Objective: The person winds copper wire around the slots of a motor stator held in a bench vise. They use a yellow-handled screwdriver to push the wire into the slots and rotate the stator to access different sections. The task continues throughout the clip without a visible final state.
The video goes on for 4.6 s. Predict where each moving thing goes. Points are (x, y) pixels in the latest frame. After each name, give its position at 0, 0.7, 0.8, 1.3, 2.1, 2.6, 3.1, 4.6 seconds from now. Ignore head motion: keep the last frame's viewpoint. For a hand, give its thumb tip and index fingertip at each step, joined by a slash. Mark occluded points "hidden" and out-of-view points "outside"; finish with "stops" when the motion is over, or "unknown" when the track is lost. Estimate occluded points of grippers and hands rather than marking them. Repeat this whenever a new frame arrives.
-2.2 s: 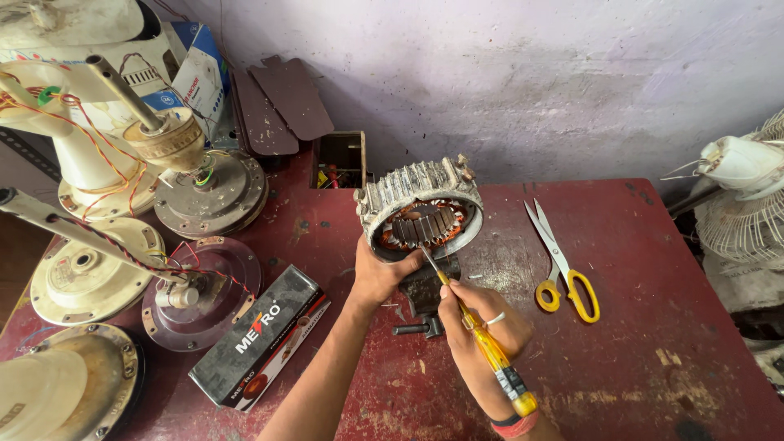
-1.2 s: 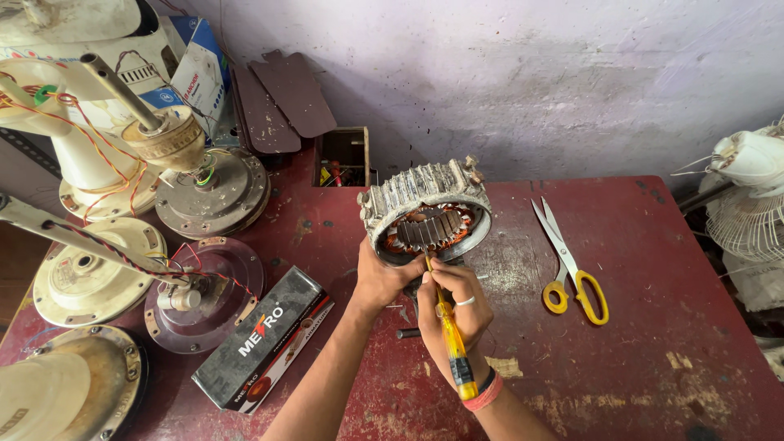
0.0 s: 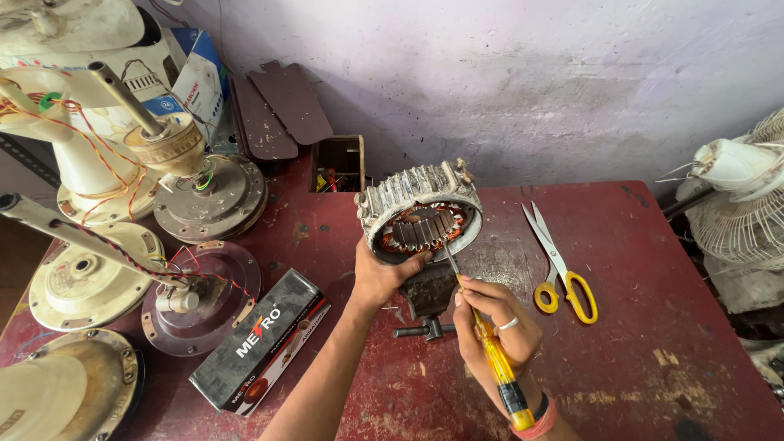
yellow-handled screwdriver: (486, 339) (479, 329) (476, 325) (470, 305) (469, 324) (475, 309) (470, 305) (491, 331)
right hand: (459, 296)/(467, 296) (452, 291)/(459, 293) (452, 286)/(458, 287) (445, 265)/(451, 261) (449, 283)/(455, 285) (450, 269)/(456, 267) (445, 264)/(453, 264) (460, 291)/(467, 295)

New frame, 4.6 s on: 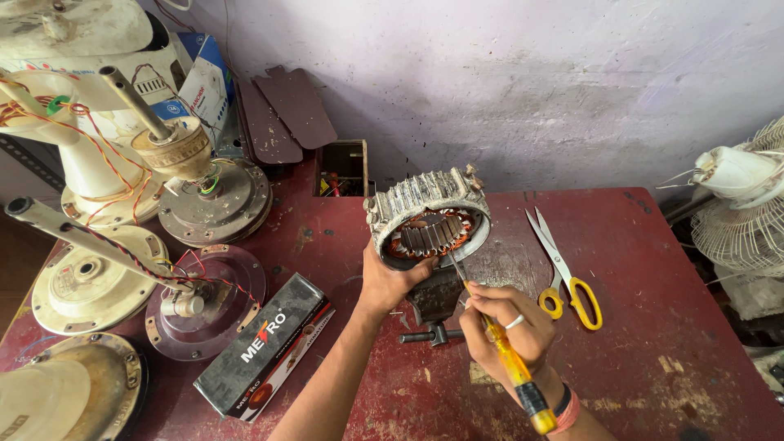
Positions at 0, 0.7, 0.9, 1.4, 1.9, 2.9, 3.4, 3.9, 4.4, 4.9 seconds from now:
yellow-handled screwdriver: (499, 339) (493, 325) (488, 313) (472, 287) (495, 329) (501, 315) (508, 315) (505, 335) (486, 314) (502, 336)
right hand: (467, 299)/(474, 303) (467, 295)/(473, 296) (467, 291)/(472, 291) (457, 269)/(462, 268) (472, 297)/(473, 289) (461, 280)/(466, 278) (474, 288)/(480, 293) (478, 299)/(479, 298) (465, 287)/(466, 285) (471, 293)/(475, 294)

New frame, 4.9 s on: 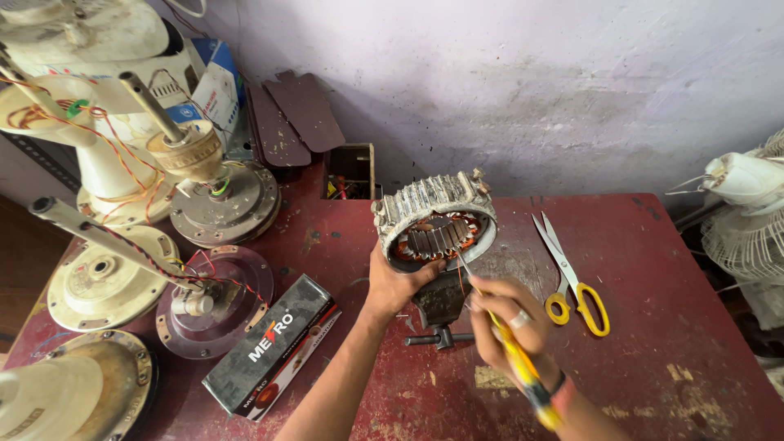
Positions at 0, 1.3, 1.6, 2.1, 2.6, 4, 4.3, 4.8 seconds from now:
yellow-handled screwdriver: (506, 341) (545, 356) stops
strand of copper wire: (461, 282) hidden hidden hidden (454, 257) (472, 284) (458, 278) (456, 257)
left hand: (445, 264)/(425, 229) (457, 298)/(464, 273) (459, 298)/(465, 275) (461, 299)/(464, 277) (445, 284)/(441, 277) (448, 274)/(435, 273) (438, 276)/(429, 282) (363, 206)/(392, 212)
right hand: (478, 299)/(481, 299) (475, 362)/(490, 326) (484, 362)/(488, 345) (474, 322)/(474, 317) (458, 267)/(460, 258) (472, 300)/(479, 302) (457, 293)/(463, 295) (457, 268)/(459, 266)

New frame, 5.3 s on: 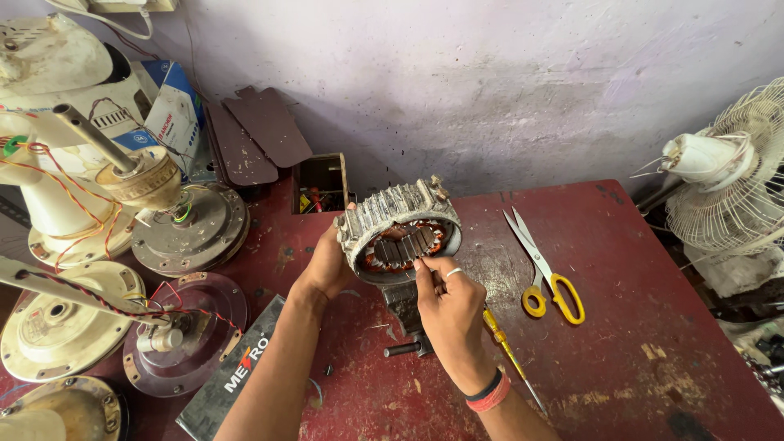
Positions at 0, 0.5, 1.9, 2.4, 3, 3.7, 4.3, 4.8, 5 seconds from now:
strand of copper wire: (418, 257) (418, 275) (428, 276) (435, 283) (435, 289) (437, 287) (433, 289) (431, 274) (429, 267)
left hand: (348, 207)/(385, 215) (351, 212)/(380, 213) (413, 286)/(384, 232) (413, 275)/(388, 236) (413, 275)/(389, 238) (416, 276)/(392, 239) (415, 273)/(393, 239) (413, 271)/(393, 240) (408, 270)/(393, 237)
right hand: (417, 266)/(421, 264) (422, 284)/(425, 276) (434, 290)/(438, 281) (446, 307)/(448, 297) (448, 315)/(450, 306) (448, 312)/(449, 306) (445, 316)/(446, 310) (439, 293)/(440, 288) (434, 277)/(434, 275)

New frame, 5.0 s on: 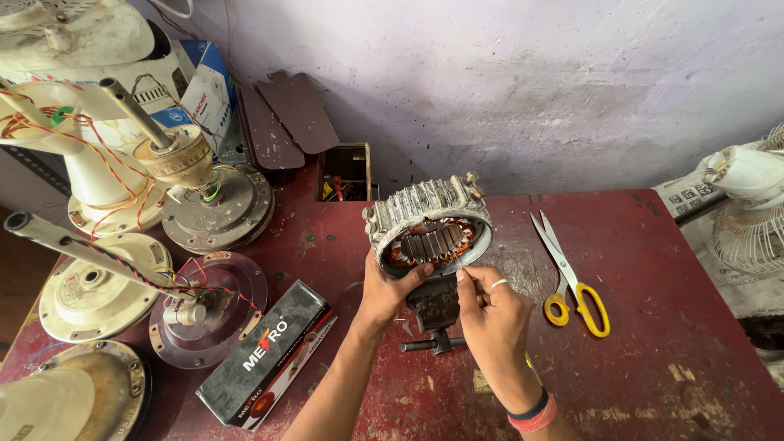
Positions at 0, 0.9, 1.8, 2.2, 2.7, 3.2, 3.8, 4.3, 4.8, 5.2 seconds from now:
strand of copper wire: (461, 267) (445, 263) (460, 281) (463, 293) stops
left hand: (435, 268)/(421, 233) (437, 272)/(423, 240) (440, 275)/(424, 237) (439, 273)/(422, 238) (441, 269)/(422, 233) (439, 272)/(427, 236) (437, 268)/(422, 236) (433, 268)/(426, 245) stops
right hand: (461, 277)/(461, 276) (442, 269)/(456, 266) (462, 299)/(465, 309) (463, 281)/(484, 265) (451, 266)/(471, 180) (446, 266)/(450, 202) (446, 265)/(445, 220) (447, 267)/(440, 229) (452, 265)/(439, 225) (452, 269)/(443, 235)

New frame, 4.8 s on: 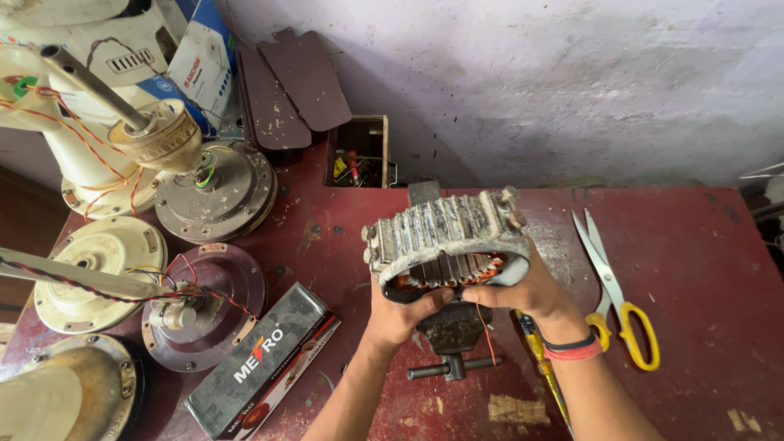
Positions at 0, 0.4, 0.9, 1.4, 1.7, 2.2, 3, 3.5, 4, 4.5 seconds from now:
motor stator with ribbed metal housing: (446, 247) (450, 247) (442, 230) (439, 231) (441, 235) stops
strand of copper wire: (486, 333) (486, 333) (486, 333) (486, 333) (486, 333) (486, 333) (470, 340) (468, 349) (467, 357) (467, 357)
left hand: (450, 297)/(439, 265) (447, 299)/(440, 268) (446, 289)/(431, 253) (444, 294)/(415, 236) (448, 299)/(415, 242) (445, 301)/(410, 242) (443, 295)/(409, 241) (444, 299)/(408, 239) (447, 298)/(419, 250) (446, 291)/(418, 250)
right hand: (473, 295)/(461, 242) (473, 293)/(465, 249) (466, 284)/(461, 227) (467, 287)/(469, 232) (467, 290)/(462, 240) (478, 299)/(493, 268) (463, 390)/(455, 373) outside (519, 304)/(590, 248) (462, 287)/(465, 224)

